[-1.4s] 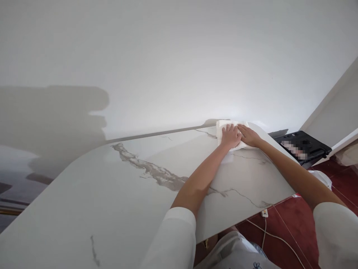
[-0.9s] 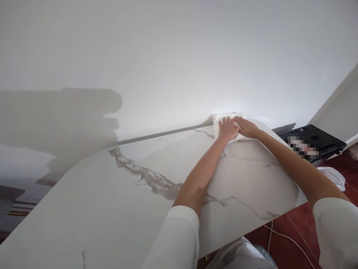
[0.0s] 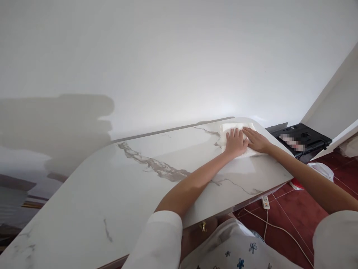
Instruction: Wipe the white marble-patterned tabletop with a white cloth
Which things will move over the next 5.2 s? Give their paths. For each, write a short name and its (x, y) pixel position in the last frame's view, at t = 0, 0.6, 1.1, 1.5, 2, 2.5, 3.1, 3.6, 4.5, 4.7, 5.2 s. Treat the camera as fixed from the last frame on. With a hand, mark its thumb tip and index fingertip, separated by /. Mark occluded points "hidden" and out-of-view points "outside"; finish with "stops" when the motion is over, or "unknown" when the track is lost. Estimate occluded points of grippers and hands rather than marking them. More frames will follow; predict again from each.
white cloth: (240, 140) (251, 171) (253, 154) (239, 133) (228, 124) (231, 123) (243, 135) (255, 157) (256, 144) (252, 137) (243, 125)
left hand: (246, 139)/(242, 131) (261, 173)/(252, 155) (264, 154)/(256, 143) (247, 132)/(242, 126) (234, 122)/(232, 117) (239, 121)/(235, 117) (252, 135)/(247, 128) (267, 159)/(258, 146) (266, 144)/(260, 135) (261, 136)/(255, 128) (250, 123)/(247, 118)
right hand: (244, 141)/(241, 130) (256, 174)/(251, 154) (261, 156)/(255, 142) (245, 135)/(242, 126) (234, 124)/(231, 117) (237, 124)/(235, 117) (249, 138)/(246, 128) (261, 160)/(256, 145) (262, 146)/(257, 134) (258, 138)/(253, 129) (249, 126)/(246, 119)

